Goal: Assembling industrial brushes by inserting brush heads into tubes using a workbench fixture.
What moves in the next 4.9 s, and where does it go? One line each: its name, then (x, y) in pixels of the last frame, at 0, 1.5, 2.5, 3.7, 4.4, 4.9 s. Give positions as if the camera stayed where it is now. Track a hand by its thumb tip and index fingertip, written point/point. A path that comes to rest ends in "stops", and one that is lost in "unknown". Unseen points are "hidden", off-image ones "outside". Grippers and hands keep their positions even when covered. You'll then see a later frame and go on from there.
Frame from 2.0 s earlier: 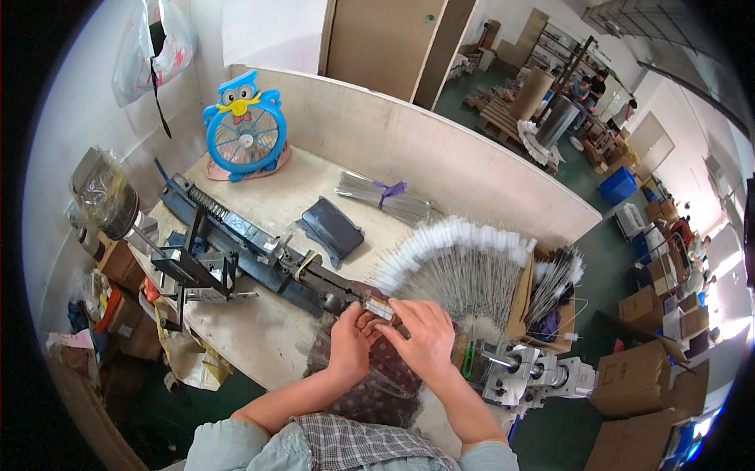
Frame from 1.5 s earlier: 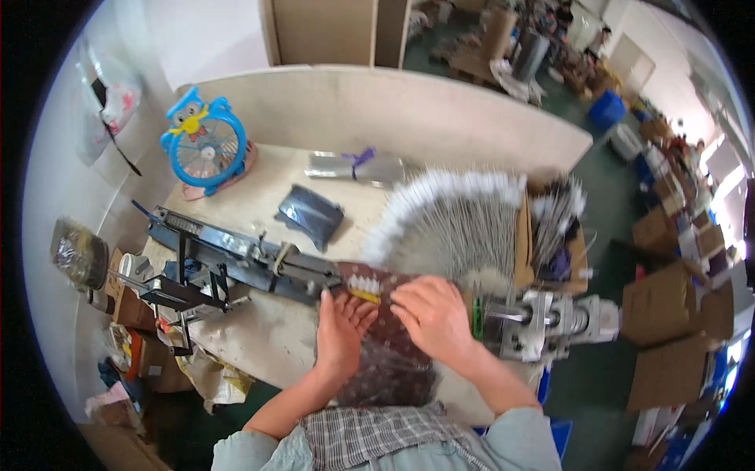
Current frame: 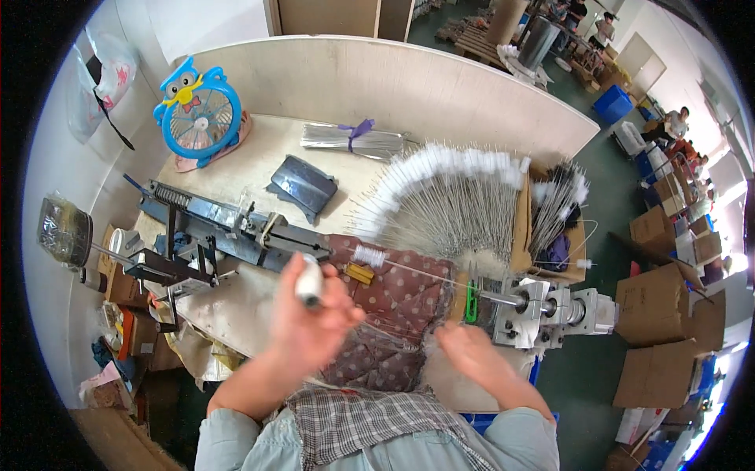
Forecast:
yellow brass bristle clip: (359, 273) (359, 273) (359, 273) (387, 263) (399, 288) (364, 262)
white-wrapped fixture lever: (309, 280) (263, 273) (327, 286) (318, 279) hidden hidden
wire-stem brush with white bristles: hidden (374, 272) (373, 269) (360, 259) hidden hidden
tuft of white bristles: hidden hidden hidden (352, 282) (362, 258) (352, 256)
left hand: (312, 267)/(338, 279) (347, 317)/(346, 306) (346, 292)/(343, 294) (342, 288)/(351, 290) (362, 267)/(369, 269) (348, 262)/(361, 268)
right hand: (450, 346)/(448, 340) (380, 277)/(383, 269) (369, 290)/(365, 280) (403, 268)/(400, 256) (416, 286)/(417, 276) (366, 255)/(369, 251)

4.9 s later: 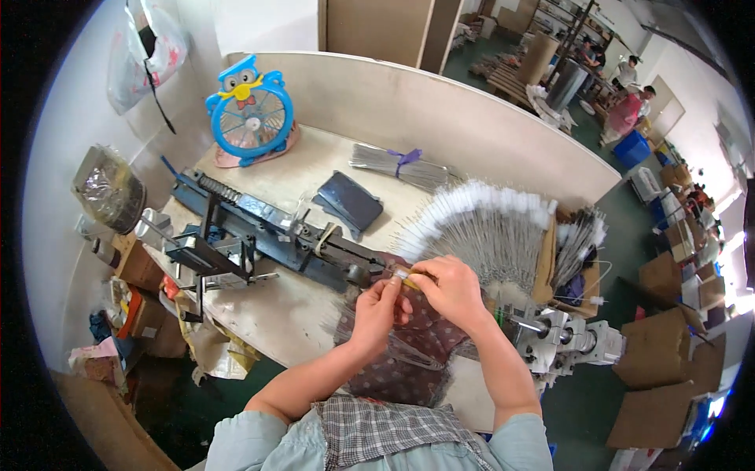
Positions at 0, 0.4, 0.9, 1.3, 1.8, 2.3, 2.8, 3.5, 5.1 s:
yellow brass bristle clip: (410, 281) (405, 280) (396, 275) (396, 275) (399, 276) (400, 275) (403, 276) (406, 277) (391, 284)
wire-stem brush with white bristles: hidden hidden (408, 273) (407, 275) (411, 277) (413, 277) (415, 277) (417, 278) (435, 282)
left hand: (396, 279)/(405, 287) (376, 271)/(399, 274) (393, 279)/(397, 277) (395, 282)/(400, 278) (389, 280)/(400, 280) (394, 279)/(403, 277) (394, 278)/(402, 277) (384, 275)/(398, 276) (240, 299)/(244, 285)
right hand: (415, 275)/(417, 271) (400, 284)/(407, 266) (410, 290)/(409, 275) stops

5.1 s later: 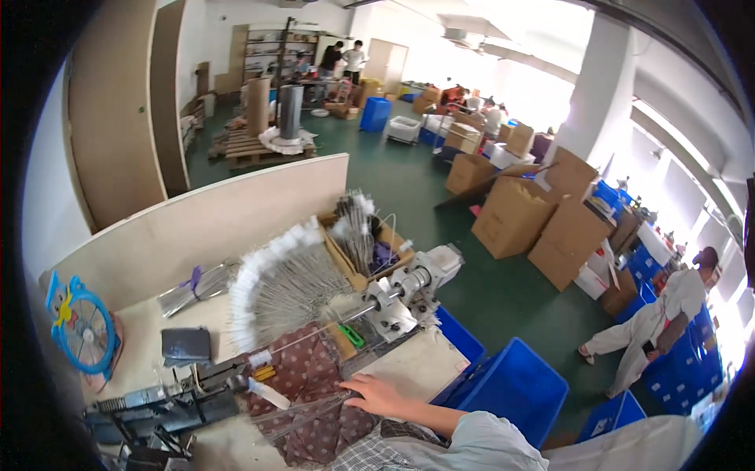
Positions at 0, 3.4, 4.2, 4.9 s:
wire-stem brush with white bristles: (289, 345) hidden hidden (329, 352)
left hand: outside/(193, 463) (253, 338)/(260, 335) (242, 327)/(254, 333) (319, 375)/(320, 374)
right hand: (347, 399)/(344, 386) (332, 399)/(331, 389) (329, 400)/(329, 398) (355, 408)/(351, 403)

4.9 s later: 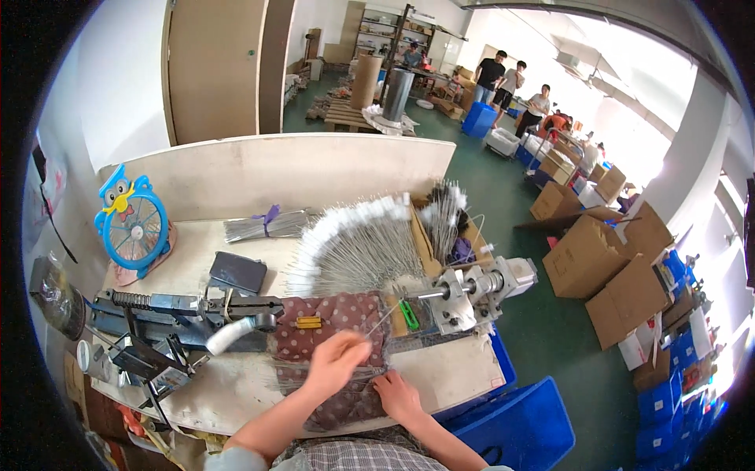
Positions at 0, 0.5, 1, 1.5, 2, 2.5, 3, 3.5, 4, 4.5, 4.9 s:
yellow brass bristle clip: (308, 323) (308, 323) (308, 323) (308, 323) (308, 323) (308, 323) (308, 323) (308, 323) (306, 324) (310, 323) (331, 334)
white-wrapped fixture lever: (230, 336) (230, 336) (230, 336) (230, 336) (230, 336) (230, 336) (233, 337) (300, 344) (291, 340) stops
wire-stem brush with white bristles: (377, 325) (365, 278) hidden hidden hidden hidden hidden hidden hidden hidden hidden
wire-stem brush with white bristles: hidden hidden (359, 374) (387, 294) (369, 299) (338, 310) (295, 311) (291, 310) hidden hidden hidden
left hand: (361, 343)/(362, 342) (391, 289)/(389, 287) (349, 339)/(352, 332) (287, 371)/(287, 365) (298, 378)/(297, 369) (325, 358)/(338, 366) (229, 343)/(254, 347) (307, 346)/(301, 360) (309, 354)/(297, 352) (206, 395)/(210, 395) (198, 378)/(204, 378)
right hand: (378, 389)/(375, 383) (377, 388)/(377, 381) (394, 379)/(389, 374) (417, 315)/(411, 310) (394, 295)/(392, 293) (355, 308)/(352, 306) (296, 313)/(296, 310) (298, 311)/(297, 304) (318, 324)/(307, 315) (319, 326)/(314, 316) (338, 337)/(338, 328)

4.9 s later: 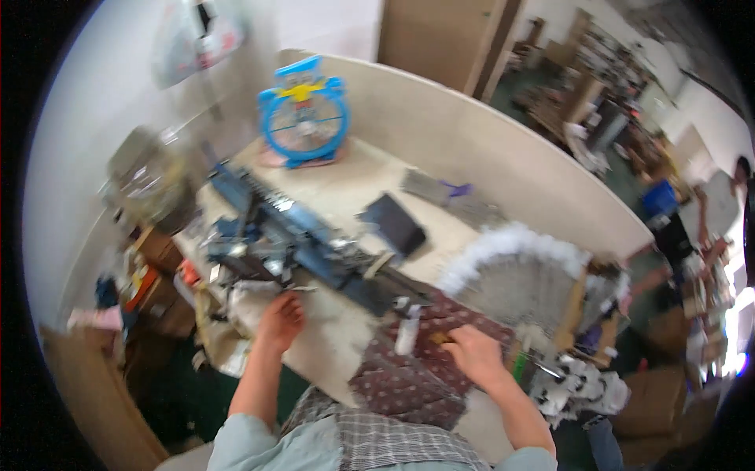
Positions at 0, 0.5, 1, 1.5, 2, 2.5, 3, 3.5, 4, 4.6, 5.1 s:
yellow brass bristle clip: (441, 339) (460, 318) (471, 324) (455, 310) (470, 326) (441, 304) (443, 315) (440, 315) (437, 310) stops
tuft of white bristles: hidden hidden (467, 323) (446, 308) (445, 308) (444, 308) (446, 311) (447, 311) (445, 311) stops
left hand: (284, 293)/(290, 295) (331, 316)/(331, 322) (453, 325)/(457, 329) (433, 315)/(438, 320) (460, 330)/(464, 332) (430, 314)/(434, 318) (416, 300)/(439, 316) (427, 314)/(434, 318) (435, 314)/(438, 313) (412, 307)/(426, 311) (420, 312)/(431, 312)
right hand: (445, 346)/(450, 337) (469, 328)/(473, 316) (482, 331)/(478, 320) (472, 318)/(473, 307) (478, 329)/(474, 322) (451, 309)/(452, 303) (450, 314)/(455, 305) (444, 324)/(451, 304) (452, 328)/(454, 313) (433, 318)/(441, 298) (438, 324)/(441, 305)

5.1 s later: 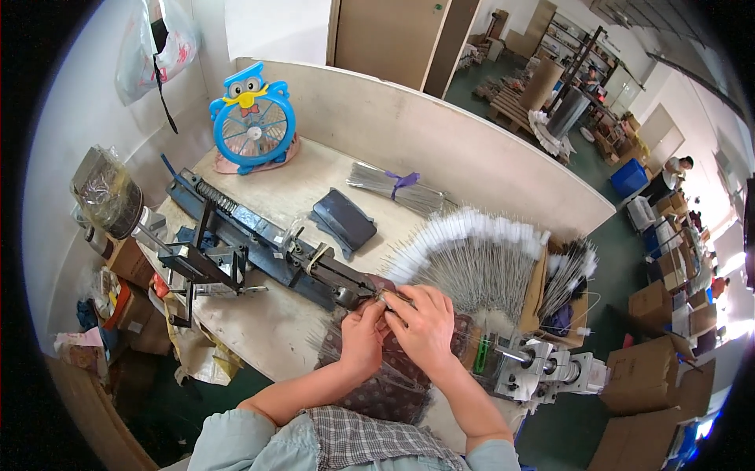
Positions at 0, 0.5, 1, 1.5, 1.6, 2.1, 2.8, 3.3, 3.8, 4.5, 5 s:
yellow brass bristle clip: (388, 299) (393, 303) (392, 302) (393, 302) (393, 303) (395, 301) (389, 314) stops
wire-stem brush with white bristles: (398, 299) (404, 304) (404, 305) (403, 303) (404, 304) (406, 303) (415, 311) (432, 321) (432, 321) (432, 321) (410, 320)
thin metal wire: hidden hidden hidden hidden hidden hidden hidden hidden (406, 362) (438, 321) (463, 286)
tuft of white bristles: (387, 299) (395, 303) (396, 303) (394, 303) (394, 303) (398, 301) (410, 308) (410, 308) (410, 308) (410, 308) (400, 316)
left hand: (375, 303)/(386, 303) (386, 305)/(389, 303) (387, 307)/(388, 303) (385, 307)/(388, 302) (382, 305)/(386, 301) (388, 305)/(390, 302) (373, 319)/(383, 311) (175, 298)/(186, 301) (238, 318)/(250, 318) (346, 343)/(362, 365) (448, 333)/(450, 329)
right hand: (391, 314)/(392, 295) (403, 317)/(404, 300) (404, 318)/(408, 303) (404, 318)/(409, 305) (403, 319)/(407, 304) (408, 319)/(412, 301) (422, 330)/(426, 322) (414, 382)/(417, 378) (429, 376)/(429, 371) (505, 373)/(502, 363) (494, 325)/(497, 317)

